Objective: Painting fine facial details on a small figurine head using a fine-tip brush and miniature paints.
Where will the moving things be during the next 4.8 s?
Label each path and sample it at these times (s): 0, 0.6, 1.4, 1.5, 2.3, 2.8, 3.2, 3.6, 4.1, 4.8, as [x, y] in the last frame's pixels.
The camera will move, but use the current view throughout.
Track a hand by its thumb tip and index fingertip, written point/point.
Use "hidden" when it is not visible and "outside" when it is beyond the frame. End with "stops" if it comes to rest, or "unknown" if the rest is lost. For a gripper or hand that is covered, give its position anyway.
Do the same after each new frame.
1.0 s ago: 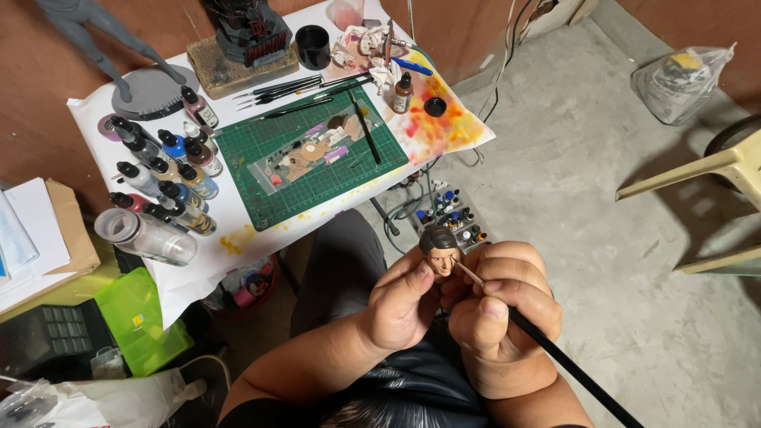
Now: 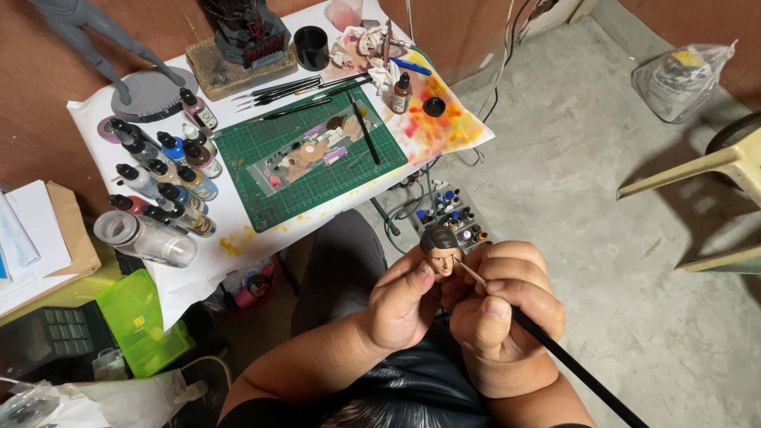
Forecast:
small dark-haired figurine head: [440, 252] [440, 252] [426, 232] [424, 231] [426, 234] [426, 233] [423, 217] [415, 214] [410, 215] [420, 216]
long black fine-tip paintbrush: [559, 353] [558, 353] [588, 299] [586, 290] [600, 322] [605, 319] [623, 281] stops
left hand: [428, 269]/[448, 273] [428, 270]/[448, 272] [420, 245]/[442, 247] [419, 244]/[435, 247] [419, 248]/[443, 255] [416, 245]/[437, 255] [421, 229]/[430, 232] [411, 225]/[420, 227] [408, 226]/[423, 222] [419, 229]/[431, 225]
right hand: [501, 299]/[502, 295] [502, 299]/[503, 295] [520, 267]/[506, 267] [520, 261]/[507, 262] [519, 282]/[506, 281] [520, 283]/[509, 281] [548, 254]/[536, 253] [551, 255]/[540, 254] [551, 260]/[538, 258] [547, 255]/[533, 253]

